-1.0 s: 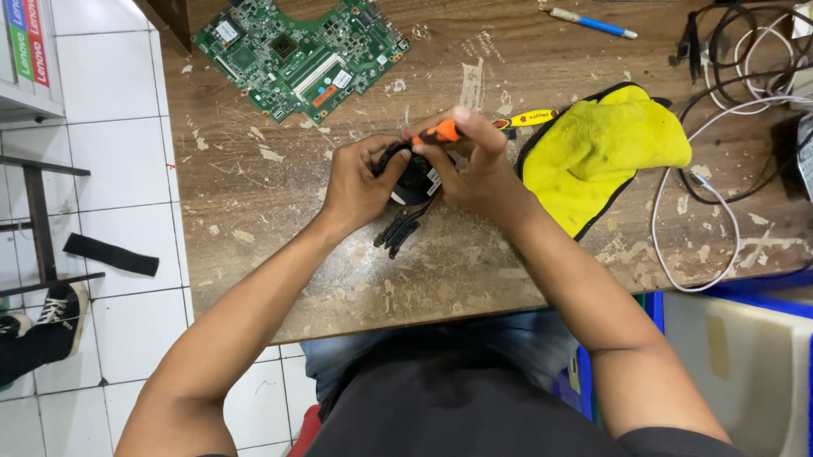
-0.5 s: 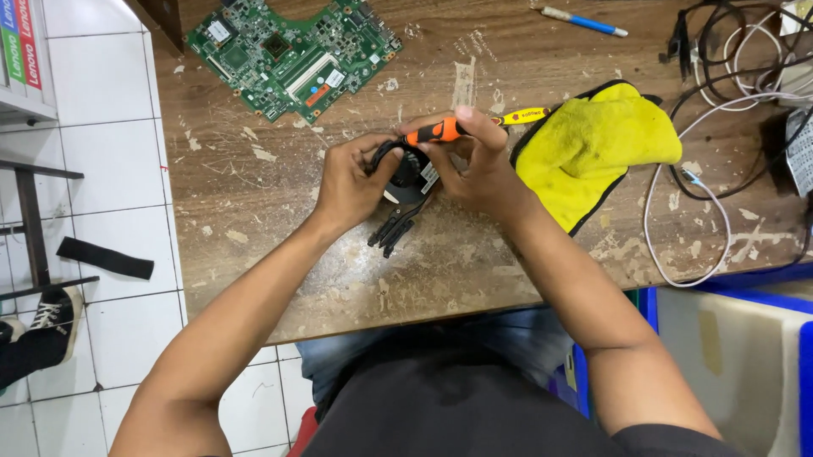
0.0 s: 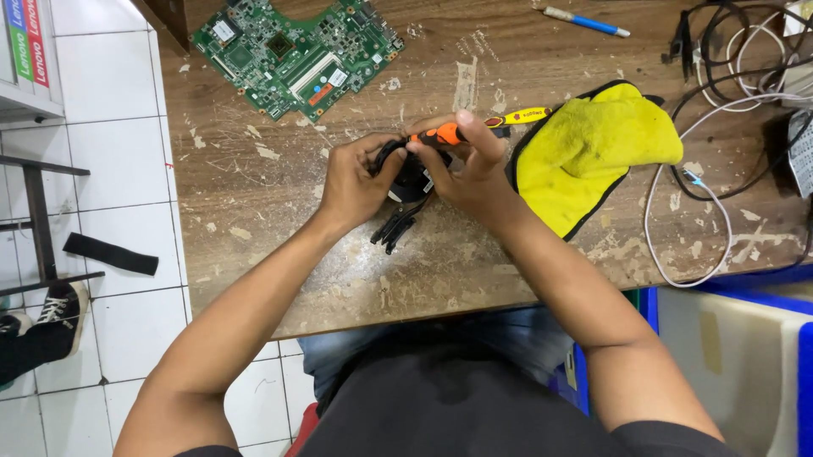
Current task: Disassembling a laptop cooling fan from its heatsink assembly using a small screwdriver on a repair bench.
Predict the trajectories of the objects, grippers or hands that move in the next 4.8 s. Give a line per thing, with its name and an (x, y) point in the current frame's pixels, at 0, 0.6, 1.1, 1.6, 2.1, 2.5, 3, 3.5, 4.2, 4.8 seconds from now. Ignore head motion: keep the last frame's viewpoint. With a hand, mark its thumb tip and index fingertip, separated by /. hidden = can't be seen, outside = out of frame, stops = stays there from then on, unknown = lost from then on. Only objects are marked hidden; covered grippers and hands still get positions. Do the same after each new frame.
orange and black screwdriver: (440, 135) (475, 113) (488, 101) (487, 100) (485, 101) (482, 105) (473, 117) (460, 130) (444, 136) (442, 130)
left hand: (411, 154)/(417, 145) (401, 148)/(404, 136) (396, 140)/(403, 133) (390, 138)/(400, 132) (384, 139)/(399, 120) (395, 137)/(403, 127) (413, 166)/(410, 151) (412, 169)/(417, 150) (415, 165)/(418, 150) (411, 159)/(413, 141)
right hand: (417, 148)/(465, 109) (447, 128)/(522, 88) (467, 111)/(541, 55) (460, 114)/(534, 54) (457, 117)/(527, 53) (456, 118)/(520, 55) (450, 133)/(520, 79) (440, 148)/(494, 96) (428, 152)/(467, 109) (426, 148)/(463, 102)

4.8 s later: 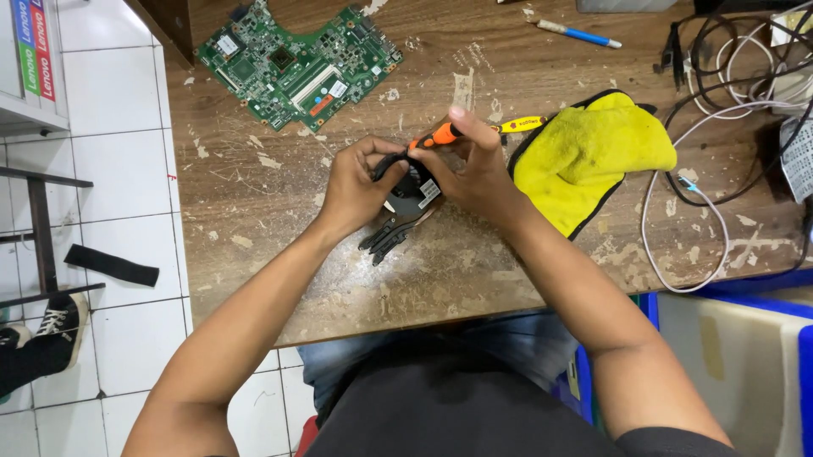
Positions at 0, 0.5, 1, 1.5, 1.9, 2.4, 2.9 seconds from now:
black laptop cooling fan with heatsink: (409, 193) (409, 186) (415, 179) (412, 168) stops
orange and black screwdriver: (438, 136) (440, 136) (473, 140) (481, 109) (477, 110) (485, 106) (494, 108)
left hand: (408, 165)/(410, 148) (409, 158)/(409, 140) (410, 156)/(406, 149) (396, 151)/(399, 142) (393, 148)/(395, 132) (400, 166)/(398, 130) (404, 162)/(399, 124)
right hand: (422, 154)/(458, 109) (421, 151)/(466, 110) (448, 144)/(506, 124) (460, 115)/(507, 58) (455, 118)/(502, 61) (466, 110)/(516, 57) (480, 102)/(531, 50)

